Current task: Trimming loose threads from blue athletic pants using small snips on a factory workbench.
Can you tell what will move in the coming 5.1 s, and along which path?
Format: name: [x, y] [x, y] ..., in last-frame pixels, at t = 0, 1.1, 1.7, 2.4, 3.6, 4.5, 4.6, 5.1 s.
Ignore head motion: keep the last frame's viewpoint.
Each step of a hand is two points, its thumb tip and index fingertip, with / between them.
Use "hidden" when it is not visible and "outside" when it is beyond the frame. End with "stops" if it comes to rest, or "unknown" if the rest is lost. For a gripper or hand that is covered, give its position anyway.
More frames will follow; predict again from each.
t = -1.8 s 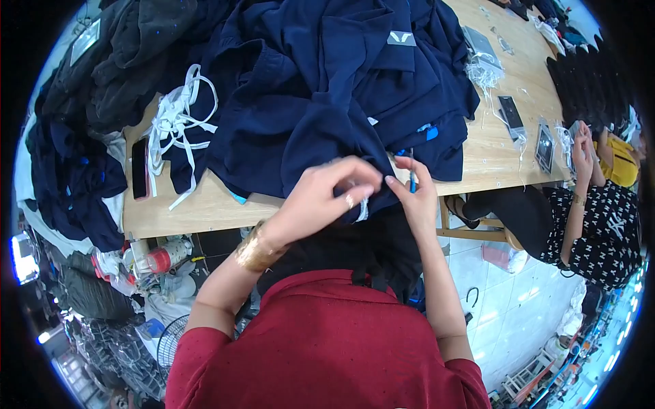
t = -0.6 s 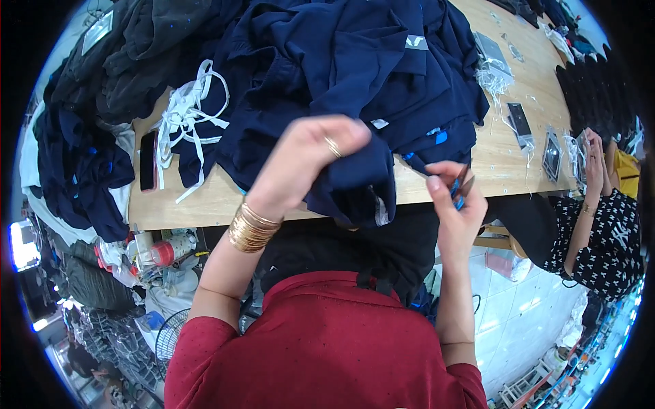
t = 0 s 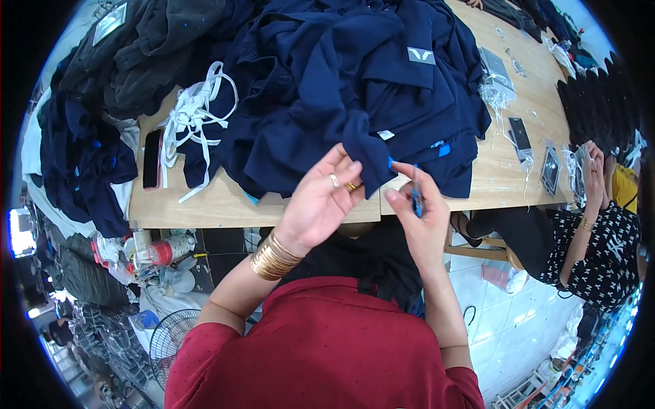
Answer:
navy blue athletic pants: [333, 107] [358, 96] [356, 94] [363, 92] [343, 112] [308, 113] [304, 111] [314, 110]
blue-handled thread snips: [417, 194] [431, 203] [428, 197] [427, 195] [423, 186] [417, 172] [413, 167] [424, 169]
left hand: [353, 159]/[364, 142] [402, 186]/[380, 115] [401, 180]/[376, 114] [404, 182]/[382, 118] [368, 181]/[386, 169] [350, 186]/[349, 181] [350, 180]/[348, 176] [367, 183]/[364, 175]
right hand: [388, 193]/[395, 174] [413, 207]/[434, 189] [415, 199]/[429, 194] [415, 196]/[430, 193] [393, 191]/[393, 169] [389, 169]/[394, 169] [386, 165]/[394, 166] [392, 175]/[397, 172]

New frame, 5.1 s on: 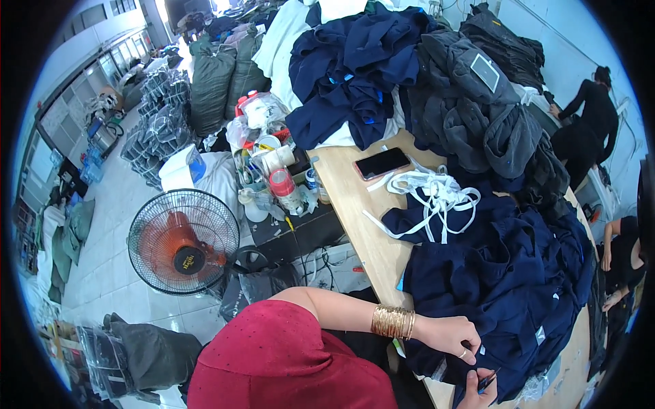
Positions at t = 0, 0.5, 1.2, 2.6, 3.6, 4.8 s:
blue-handled thread snips: [485, 383] [484, 387] [470, 388] [474, 388] [468, 387] [460, 383]
right hand: [473, 370]/[474, 371] [473, 372]/[477, 371] [457, 373]/[464, 375] [463, 377]/[476, 375] [465, 384]/[469, 383] [453, 380]/[461, 380]

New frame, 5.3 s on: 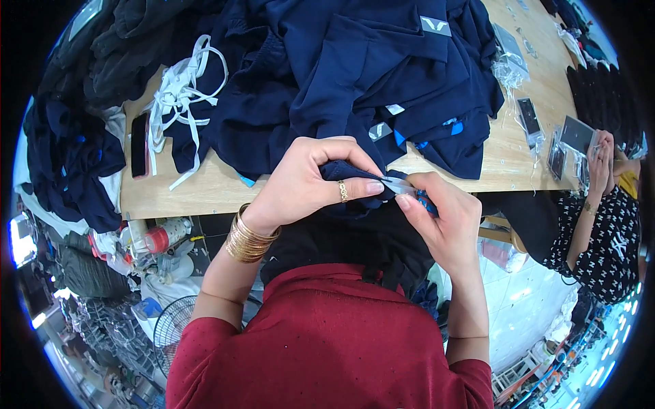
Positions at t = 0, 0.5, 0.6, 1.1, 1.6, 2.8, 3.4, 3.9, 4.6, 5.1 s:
blue-handled thread snips: [410, 190] [408, 191] [408, 191] [410, 189] [407, 189] [402, 188] [398, 186] [400, 183] [400, 185] [394, 184]
right hand: [394, 201]/[410, 187] [393, 199]/[408, 185] [393, 199]/[408, 185] [396, 197]/[411, 185] [393, 199]/[409, 183] [389, 198]/[407, 183] [385, 195]/[404, 179] [384, 194]/[403, 176] [387, 194]/[406, 177] [381, 193]/[399, 177]

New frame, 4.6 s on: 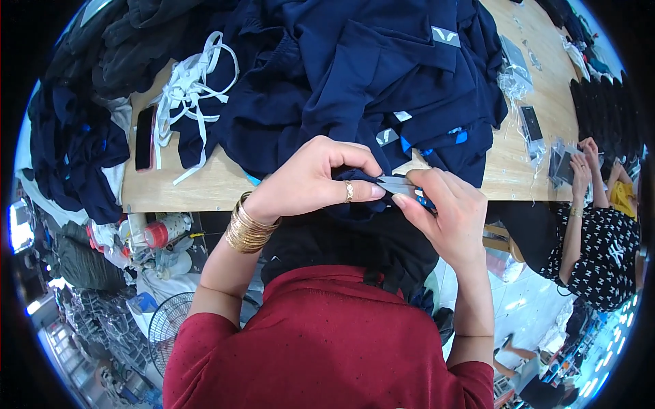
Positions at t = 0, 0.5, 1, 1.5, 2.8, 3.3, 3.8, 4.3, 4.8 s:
navy blue athletic pants: [339, 90] [338, 92] [335, 89] [389, 63] [375, 100] [369, 103] [367, 103] [386, 68] [388, 58]
blue-handled thread snips: [408, 189] [403, 188] [431, 168] [405, 197] [470, 168] [468, 166] [465, 166] [444, 167] [455, 169]
left hand: [377, 197]/[377, 188] [378, 200]/[378, 188] [376, 196]/[381, 189] [360, 183]/[365, 168] [282, 120]/[298, 114] [272, 112]/[288, 105] [302, 115]/[302, 104] [365, 171]/[377, 158] [341, 147]/[361, 151]
right hand: [395, 198]/[414, 182] [389, 196]/[407, 181] [412, 179]/[426, 161] [395, 195]/[408, 183] [459, 161]/[453, 161] [460, 154]/[451, 153] [459, 156]/[450, 155] [435, 154]/[427, 149] [437, 170]/[435, 154]

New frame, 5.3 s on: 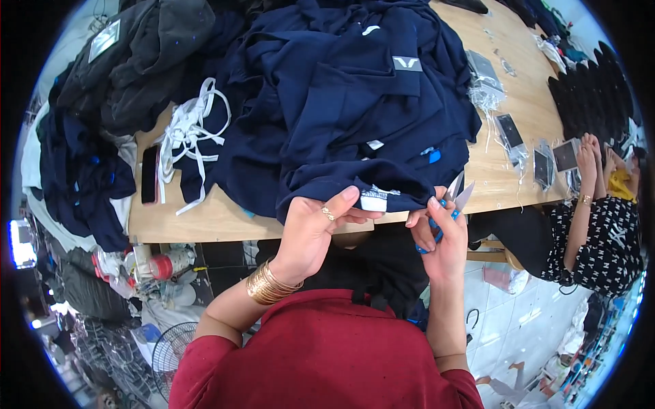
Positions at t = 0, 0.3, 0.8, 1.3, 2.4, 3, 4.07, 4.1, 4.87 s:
blue-handled thread snips: [452, 207] [451, 221] [394, 244] [393, 246] [394, 238] [397, 242] [395, 234] [395, 234] [398, 239]
left hand: [347, 189]/[364, 194] [346, 197]/[359, 195] [354, 202]/[366, 201] stops
right hand: [434, 199]/[429, 193] [433, 209]/[419, 204] [382, 235]/[366, 236] [382, 235]/[368, 237] [381, 229]/[367, 232] [384, 233]/[371, 241] stops

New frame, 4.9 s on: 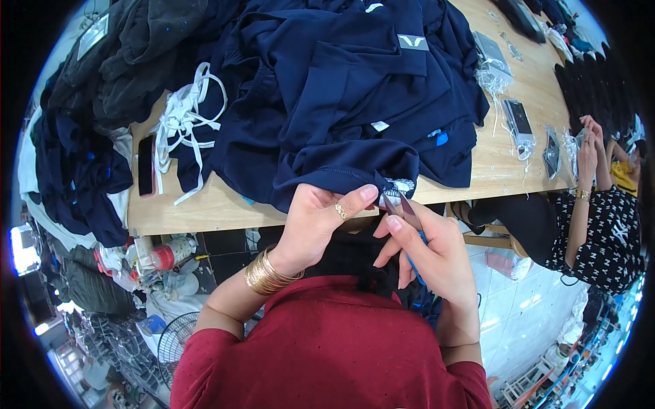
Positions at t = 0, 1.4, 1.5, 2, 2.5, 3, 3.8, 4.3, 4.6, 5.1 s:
navy blue athletic pants: [332, 102] [330, 102] [330, 102] [330, 102] [330, 101] [328, 102] [319, 115] [314, 112] stops
blue-handled thread snips: [406, 227] [408, 228] [406, 228] [403, 224] [397, 217] [422, 225] [473, 216] [383, 167] [411, 161] [380, 117]
right hand: [390, 222]/[380, 226] [391, 222]/[379, 228] [391, 222]/[379, 229] [390, 220]/[379, 230] [389, 220]/[379, 227] [409, 217]/[397, 228] [464, 197]/[451, 203] [364, 171]/[364, 164] [388, 161]/[386, 158] [353, 124]/[356, 128]

